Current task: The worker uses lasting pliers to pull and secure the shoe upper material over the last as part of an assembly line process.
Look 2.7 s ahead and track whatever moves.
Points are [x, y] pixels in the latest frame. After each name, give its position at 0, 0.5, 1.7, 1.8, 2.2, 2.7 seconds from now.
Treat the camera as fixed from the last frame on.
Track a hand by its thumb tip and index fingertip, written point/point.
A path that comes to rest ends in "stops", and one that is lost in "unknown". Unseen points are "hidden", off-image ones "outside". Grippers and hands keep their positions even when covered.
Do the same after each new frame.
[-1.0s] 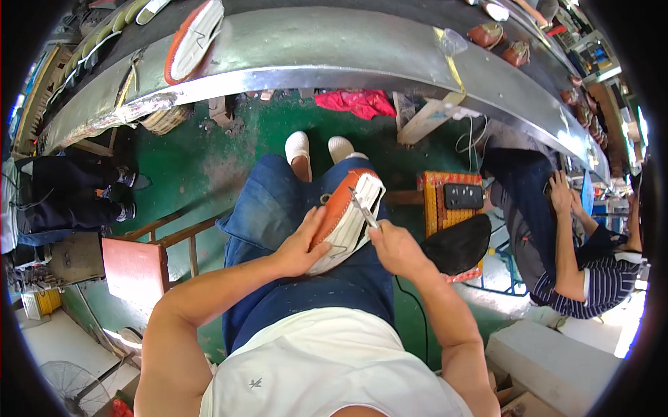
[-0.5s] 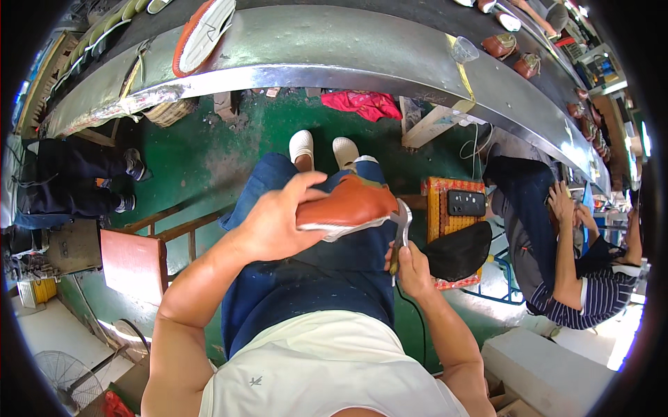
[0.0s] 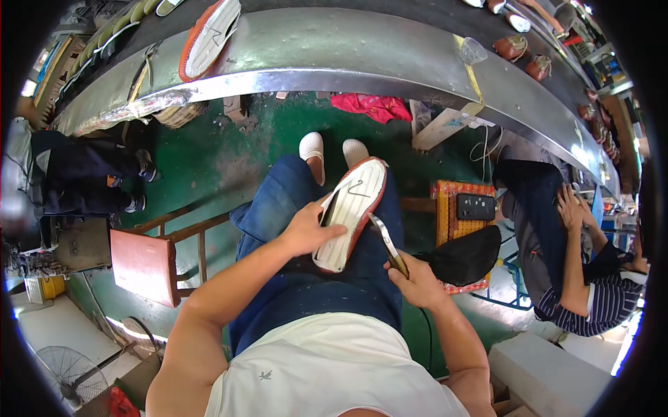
metal lasting pliers: [389, 245] [379, 229] [382, 232] [393, 215] [367, 200] [359, 256]
left hand: [345, 224]/[342, 197] [336, 222]/[337, 205] [343, 214]/[355, 191] [345, 217]/[358, 196] [341, 215]/[330, 185] [352, 218]/[348, 194]
right hand: [391, 274]/[389, 257] [390, 257]/[399, 246] [385, 248]/[375, 251] [391, 225]/[385, 235] [372, 215]/[379, 223] [372, 273]/[376, 254]

